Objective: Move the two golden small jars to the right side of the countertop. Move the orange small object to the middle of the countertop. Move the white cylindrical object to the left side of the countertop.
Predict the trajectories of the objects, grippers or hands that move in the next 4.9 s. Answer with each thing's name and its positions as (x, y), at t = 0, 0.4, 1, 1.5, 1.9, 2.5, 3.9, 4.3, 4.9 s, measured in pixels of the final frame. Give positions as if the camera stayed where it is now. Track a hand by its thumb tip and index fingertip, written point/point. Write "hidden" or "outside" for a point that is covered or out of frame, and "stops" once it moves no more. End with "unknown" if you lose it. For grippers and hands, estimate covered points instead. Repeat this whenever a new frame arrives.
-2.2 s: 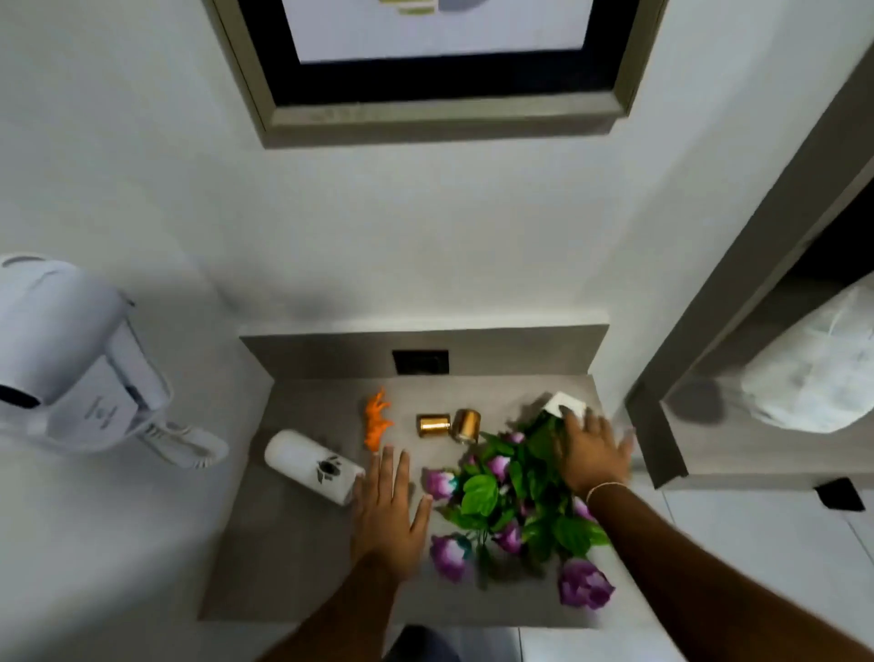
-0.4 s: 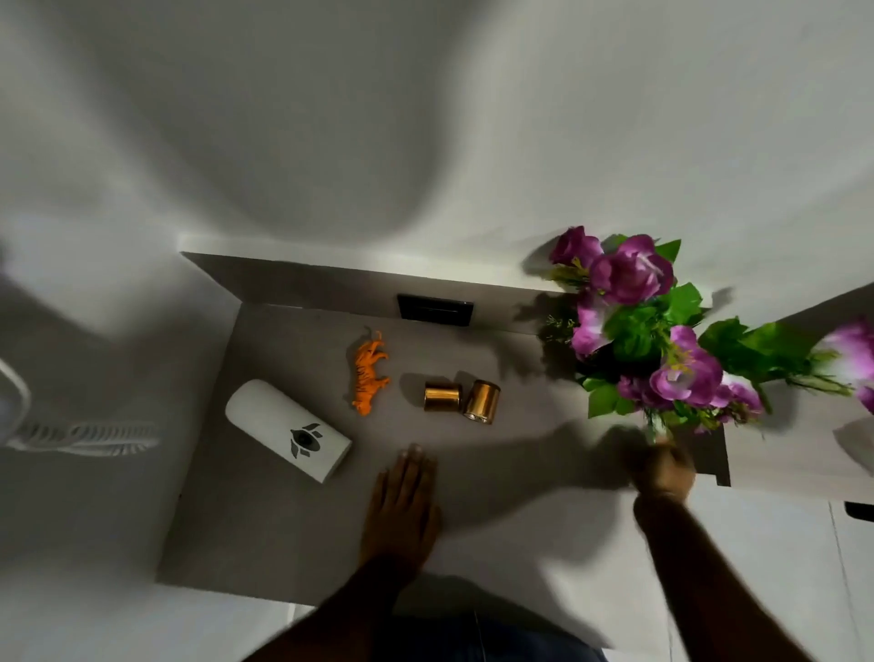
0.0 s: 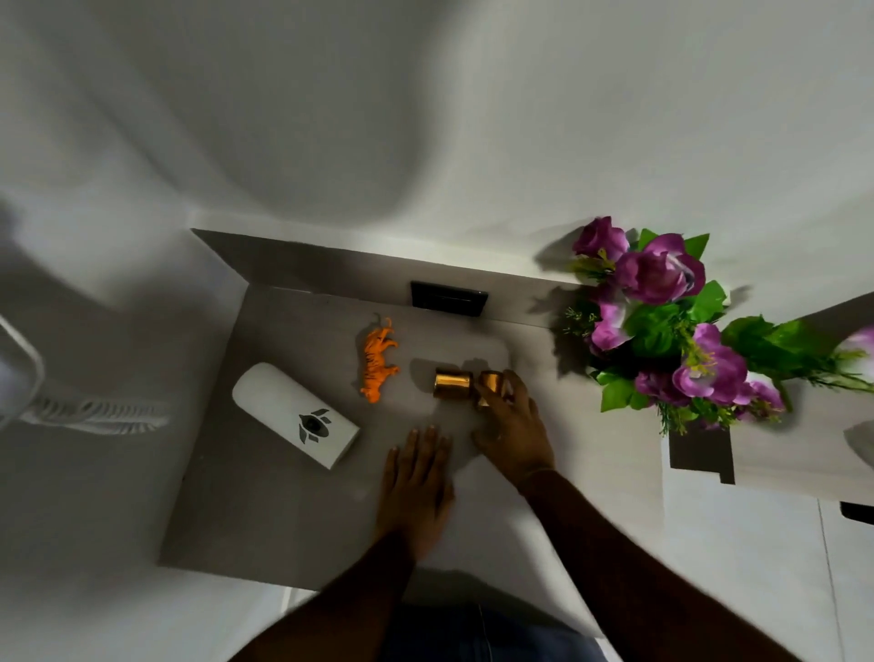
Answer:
orange toy tiger: (377, 362) (377, 362) (377, 362) (377, 362) (371, 369) (386, 362) (390, 376) stops
white cylinder with black emblem: (296, 415) (296, 415) (296, 415) (296, 415) (296, 415) (296, 415) (270, 384) (250, 378) (270, 369)
left hand: (449, 478)/(445, 433) (445, 479)/(442, 432) (441, 478)/(436, 434) (444, 480)/(434, 433) (434, 489)/(410, 439) (424, 490)/(402, 443) (383, 512)/(362, 467) (367, 482)/(347, 440) (355, 463)/(330, 425)
right hand: (480, 435)/(481, 385) (509, 384)/(504, 367) (445, 394)/(440, 365) (420, 395)/(432, 345) (346, 363)/(390, 321) (375, 352)/(384, 340) (292, 409)/(301, 353) (262, 391)/(223, 338) (255, 406)/(295, 365)

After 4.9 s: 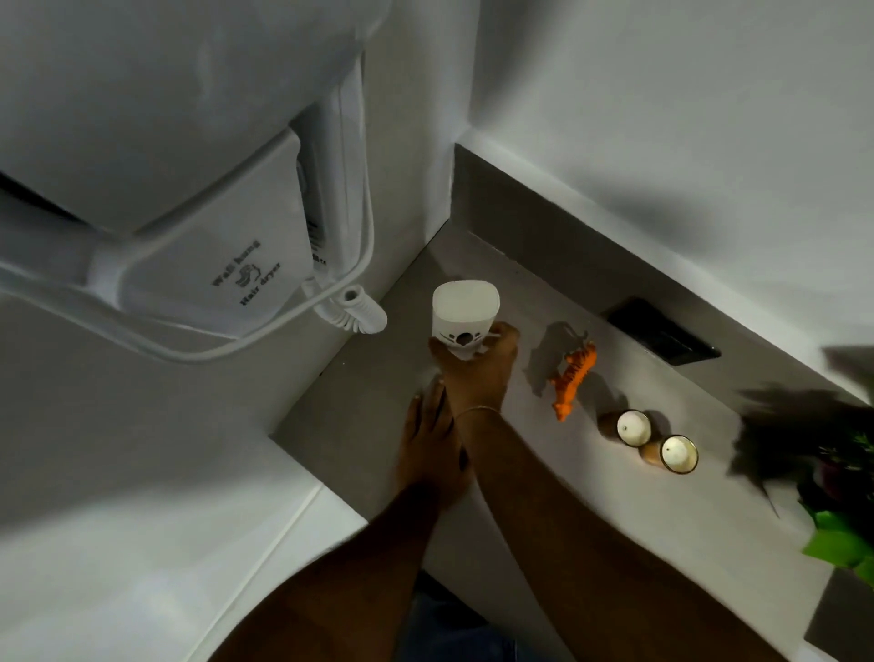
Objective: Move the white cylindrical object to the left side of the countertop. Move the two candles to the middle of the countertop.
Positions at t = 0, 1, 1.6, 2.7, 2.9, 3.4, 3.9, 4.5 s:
small golden candle jar: (627, 427) (627, 427) (627, 427) (627, 427) (627, 427) (627, 427) (594, 327) (597, 316)
orange toy tiger: (574, 378) (574, 378) (583, 361) (494, 295) stops
white cylinder with black emblem: (464, 318) (457, 210) stops
left hand: (478, 442)/(469, 392) (473, 432)/(469, 385) (474, 431)/(471, 385) (473, 431)/(470, 383) (473, 433)/(470, 386) (524, 457)/(534, 410) stops
right hand: (429, 345)/(484, 323) (446, 263)/(485, 235) (568, 363)/(586, 366) (498, 291)/(508, 300) (507, 379)/(508, 400) (589, 424)/(636, 426) (576, 332)/(595, 322) (595, 464)/(597, 481)

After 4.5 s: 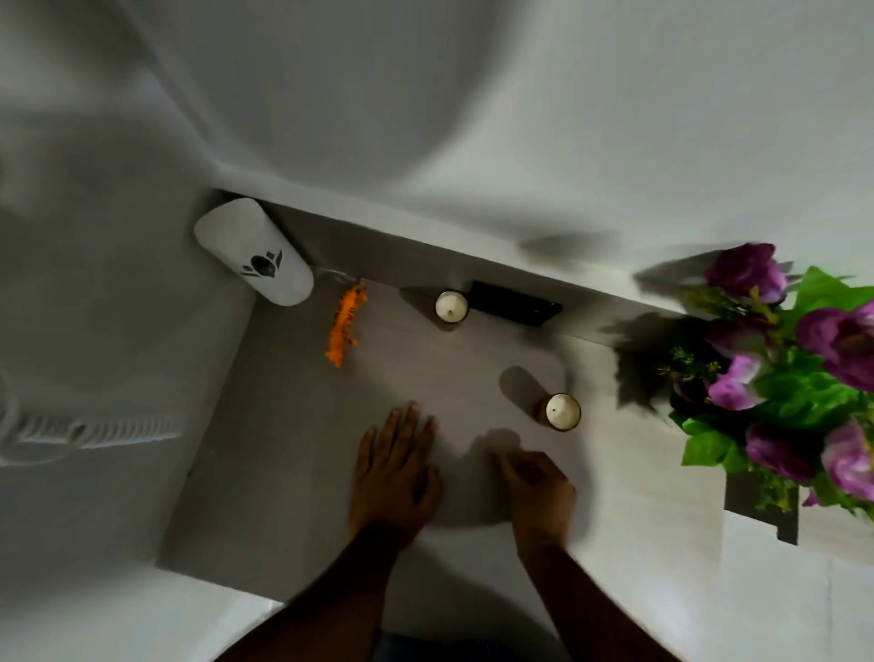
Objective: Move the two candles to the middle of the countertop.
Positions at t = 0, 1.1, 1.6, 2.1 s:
white vase with purple flowers: (772, 389) (772, 389) (753, 385) (735, 381)
right hand: (495, 454)/(503, 470) (616, 436)/(643, 445) unknown

